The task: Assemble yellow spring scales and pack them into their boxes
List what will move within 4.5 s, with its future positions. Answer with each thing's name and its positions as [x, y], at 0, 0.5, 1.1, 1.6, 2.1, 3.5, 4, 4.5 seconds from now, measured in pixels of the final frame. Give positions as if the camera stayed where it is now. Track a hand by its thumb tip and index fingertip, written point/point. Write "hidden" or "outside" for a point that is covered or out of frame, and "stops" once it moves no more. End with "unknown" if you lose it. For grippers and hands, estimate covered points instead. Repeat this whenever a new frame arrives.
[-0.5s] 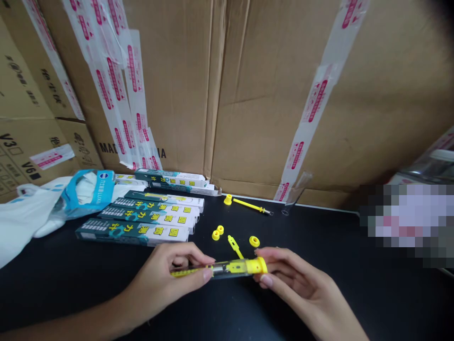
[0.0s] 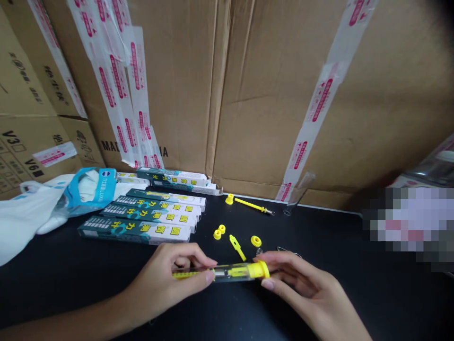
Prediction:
clear tube spring scale with yellow cap: [223, 274] [223, 276] [223, 284] [222, 275] [219, 264] [222, 273] [219, 273] [223, 279]
small yellow round nut: [222, 228] [222, 228] [222, 228] [222, 228] hidden [269, 272] [265, 268] [274, 281]
left hand: [214, 276]/[214, 273] [217, 276]/[215, 276] [218, 283]/[218, 281] [217, 273]/[216, 273] [213, 263]/[213, 264] [215, 273]/[213, 272] [215, 272]/[213, 272] [217, 276]/[214, 275]
right hand: [261, 278]/[258, 262] [261, 282]/[262, 273] [255, 293]/[254, 275] [278, 263]/[262, 249] [227, 233]/[215, 223] [269, 260]/[274, 291] [263, 265]/[257, 270] [266, 279]/[273, 301]

